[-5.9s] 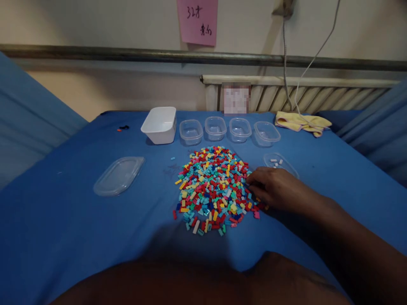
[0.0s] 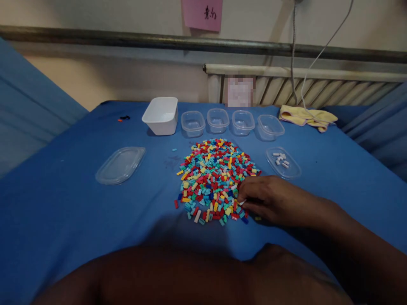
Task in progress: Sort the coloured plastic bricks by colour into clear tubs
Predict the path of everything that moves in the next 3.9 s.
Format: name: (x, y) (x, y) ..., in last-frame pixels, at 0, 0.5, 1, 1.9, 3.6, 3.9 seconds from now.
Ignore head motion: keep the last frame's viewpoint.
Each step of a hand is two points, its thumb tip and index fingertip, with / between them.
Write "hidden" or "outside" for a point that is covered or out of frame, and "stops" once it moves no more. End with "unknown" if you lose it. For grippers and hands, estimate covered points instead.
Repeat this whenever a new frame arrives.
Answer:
small white brick: (242, 202) (243, 202) (282, 161) hidden hidden hidden
right hand: (246, 207)/(244, 211) (247, 207)/(242, 211) (284, 164)/(282, 163) (240, 190)/(235, 194) (243, 206)/(233, 210) (244, 207)/(232, 209)

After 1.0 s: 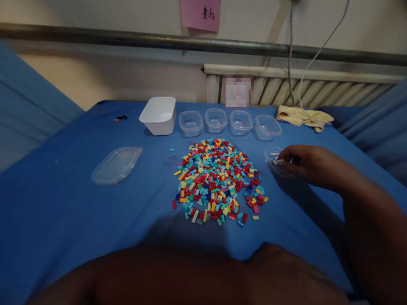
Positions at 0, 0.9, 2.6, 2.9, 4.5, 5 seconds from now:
right hand: (282, 164)/(279, 163) (238, 190)/(233, 194) (241, 206)/(231, 210) (242, 206)/(230, 209) (242, 224)/(235, 227) (194, 229)/(199, 222)

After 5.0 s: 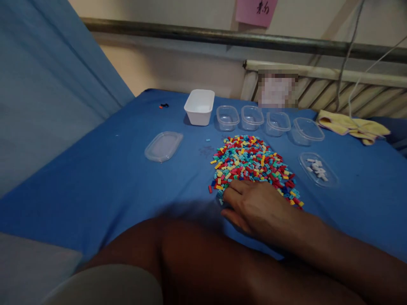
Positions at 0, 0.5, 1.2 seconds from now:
right hand: (225, 211)/(230, 206) (299, 167)/(291, 163) (329, 167)/(319, 164)

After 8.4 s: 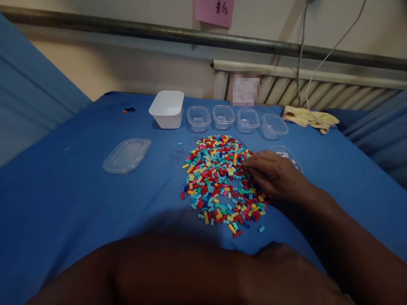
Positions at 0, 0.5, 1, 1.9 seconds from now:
left hand: outside (317, 298)/outside unknown
right hand: (251, 173)/(240, 171) (257, 178)/(243, 175) (253, 173)/(242, 170) (274, 158)/(266, 153)

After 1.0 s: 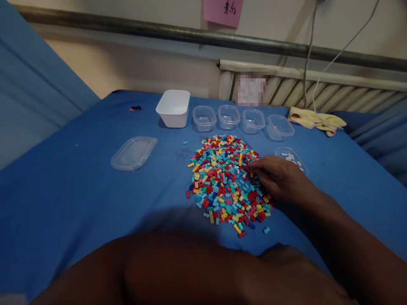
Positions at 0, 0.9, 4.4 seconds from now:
right hand: (258, 173)/(247, 170) (280, 158)/(272, 153) (298, 157)/(296, 158)

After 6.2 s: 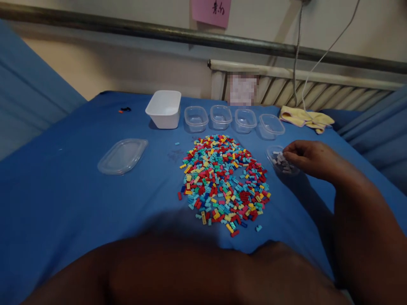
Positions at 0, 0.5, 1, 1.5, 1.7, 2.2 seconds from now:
right hand: (285, 155)/(285, 159) (247, 168)/(238, 169) (244, 173)/(235, 174) (248, 168)/(241, 170) (251, 177)/(242, 181) (244, 168)/(242, 171)

